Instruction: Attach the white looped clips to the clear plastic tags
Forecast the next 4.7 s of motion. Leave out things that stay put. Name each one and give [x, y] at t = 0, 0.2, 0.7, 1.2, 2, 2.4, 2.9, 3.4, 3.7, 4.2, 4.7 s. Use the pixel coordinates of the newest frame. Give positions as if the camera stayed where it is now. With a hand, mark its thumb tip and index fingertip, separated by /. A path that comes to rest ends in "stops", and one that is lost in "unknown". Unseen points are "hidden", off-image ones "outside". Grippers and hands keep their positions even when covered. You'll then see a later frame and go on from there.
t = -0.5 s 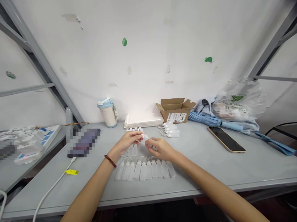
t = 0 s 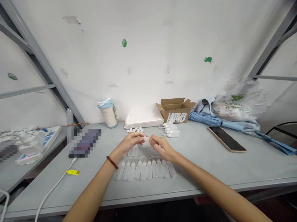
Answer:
small translucent plastic bottle: [149, 140] [152, 138] [152, 139] [153, 139] [151, 140] [152, 137] [151, 139] [152, 136] [150, 138] [152, 140] [154, 131]
small white cap: [145, 138] [147, 138] [147, 138] [147, 138] [147, 139] [146, 138] [146, 138] [146, 138] [145, 139] [148, 140] [150, 132]
left hand: [145, 138]/[148, 138] [147, 139]/[148, 140] [147, 137]/[149, 136] [149, 139]/[149, 141] [150, 140]/[149, 141] [147, 135]/[147, 143] [149, 139]/[148, 143] [148, 135]/[148, 143] [147, 134]/[146, 145] [150, 139]/[146, 148] [143, 139]/[144, 140]
right hand: [154, 146]/[152, 146] [156, 141]/[155, 141] [155, 138]/[156, 137] [156, 138]/[156, 137] [153, 137]/[155, 138] [151, 138]/[150, 135] [152, 136]/[154, 142] [152, 137]/[150, 136] [151, 139]/[148, 136] [152, 135]/[155, 141] [156, 130]/[155, 131]

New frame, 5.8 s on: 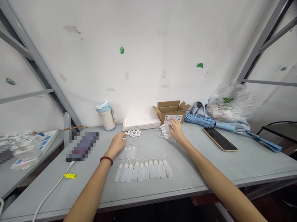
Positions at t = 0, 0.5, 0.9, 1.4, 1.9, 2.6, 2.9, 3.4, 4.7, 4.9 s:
small translucent plastic bottle: [133, 152] [133, 152] [133, 153] [136, 154] [141, 149] [142, 141] [142, 142] [146, 138] stops
small white cap: [125, 138] [131, 134] [133, 134] [133, 134] [133, 135] [137, 135] [139, 136] [141, 135] [140, 137] [140, 138]
left hand: [124, 140]/[127, 136] [133, 136]/[133, 134] [134, 135]/[134, 134] [134, 136]/[134, 135] [135, 137]/[135, 135] [139, 136]/[135, 136] [141, 138]/[138, 137] [141, 137]/[137, 134] [141, 138]/[141, 135] [141, 136]/[142, 137]
right hand: [170, 125]/[166, 121] [138, 152]/[133, 152] [136, 153]/[131, 153] [138, 151]/[135, 154] [139, 152]/[139, 155] [145, 148]/[141, 151] [146, 149]/[142, 152] [150, 138]/[151, 137] [148, 137]/[150, 138] [149, 136]/[150, 138]

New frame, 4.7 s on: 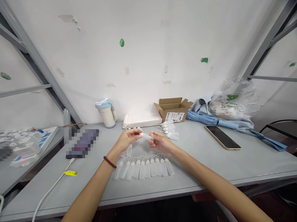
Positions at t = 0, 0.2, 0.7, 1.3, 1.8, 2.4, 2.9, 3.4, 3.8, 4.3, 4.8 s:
small translucent plastic bottle: [147, 137] [147, 137] [147, 137] [146, 137] [149, 137] [149, 136] [148, 137] [151, 139] [159, 125] [171, 123] [170, 124]
small white cap: [142, 134] [142, 135] [142, 136] [142, 137] [144, 138] [144, 137] [143, 137] [147, 140] [155, 125] [166, 124] [165, 124]
left hand: [142, 136]/[143, 133] [142, 133]/[143, 134] [144, 134]/[143, 136] [144, 133]/[143, 141] [147, 139]/[147, 140] [145, 134]/[145, 139] [145, 134]/[145, 143] [148, 140]/[147, 147] [138, 132]/[139, 136] [130, 133]/[133, 130] [138, 133]/[139, 132]
right hand: [150, 134]/[151, 136] [150, 134]/[151, 136] [151, 133]/[152, 136] [150, 134]/[150, 135] [150, 131]/[153, 139] [153, 130]/[152, 135] [150, 135]/[149, 134] [152, 132]/[157, 140] [161, 124]/[160, 124] [173, 123]/[171, 120] [172, 123]/[170, 121]

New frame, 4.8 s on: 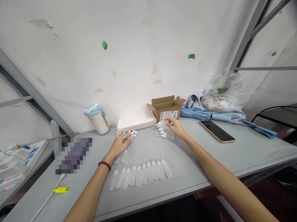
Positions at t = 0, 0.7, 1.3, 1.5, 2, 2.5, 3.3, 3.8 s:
small translucent plastic bottle: [124, 157] [124, 157] [124, 157] [124, 157] [124, 157] [124, 157] [124, 157] [134, 149]
left hand: [132, 137]/[134, 135] [132, 134]/[134, 132] [125, 129]/[128, 129] [125, 130]/[127, 129] [125, 130]/[127, 129] [125, 130]/[127, 129] [126, 134]/[126, 132] [126, 134]/[126, 133]
right hand: [166, 123]/[164, 121] [166, 126]/[165, 123] [168, 124]/[166, 121] [168, 125]/[166, 121] [166, 126]/[166, 123] [167, 125]/[165, 124] [132, 153]/[127, 152] [137, 149]/[134, 151]

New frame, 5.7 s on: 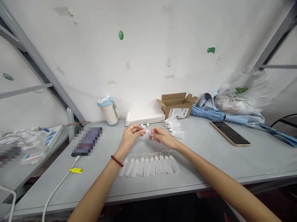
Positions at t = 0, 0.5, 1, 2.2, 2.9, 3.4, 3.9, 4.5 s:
small white cap: [146, 131] [145, 133] [145, 133] [146, 131] [148, 134] [146, 134] [147, 134] [149, 137]
left hand: [146, 130]/[142, 129] [148, 132]/[146, 130] [148, 133]/[146, 129] [147, 129]/[146, 133] [150, 134]/[149, 139] [148, 129]/[147, 142] [150, 132]/[147, 142] [152, 137]/[143, 144]
right hand: [151, 135]/[153, 135] [151, 134]/[154, 134] [150, 134]/[155, 133] [151, 129]/[151, 132] [152, 127]/[156, 135] [151, 128]/[153, 135] [151, 129]/[156, 137] [152, 128]/[160, 136]

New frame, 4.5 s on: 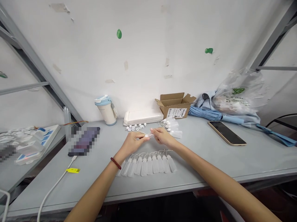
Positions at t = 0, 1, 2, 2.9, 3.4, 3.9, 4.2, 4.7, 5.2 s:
small translucent plastic bottle: [151, 136] [150, 136] [173, 118] [171, 118] [169, 120] hidden hidden hidden hidden
small translucent plastic bottle: hidden hidden [126, 148] [126, 148] [126, 148] [132, 146] [138, 136] [141, 131] [143, 135]
small white cap: [147, 136] [146, 136] [168, 118] [166, 119] hidden hidden hidden hidden hidden
small white cap: hidden hidden hidden [127, 128] [127, 128] [127, 128] [131, 129] [135, 130] [140, 133]
left hand: [150, 137]/[141, 144] [148, 135]/[146, 142] [124, 131]/[132, 126] [128, 130]/[129, 127] [129, 130]/[127, 126] [129, 129]/[127, 127] [132, 131]/[133, 129] [137, 133]/[136, 129] [142, 134]/[143, 133]
right hand: [150, 128]/[158, 135] [149, 129]/[155, 138] [172, 117]/[170, 115] [173, 116]/[169, 115] [135, 142]/[129, 143] [133, 143]/[130, 148] [139, 137]/[137, 138] [146, 138]/[142, 140] [146, 141]/[143, 142]

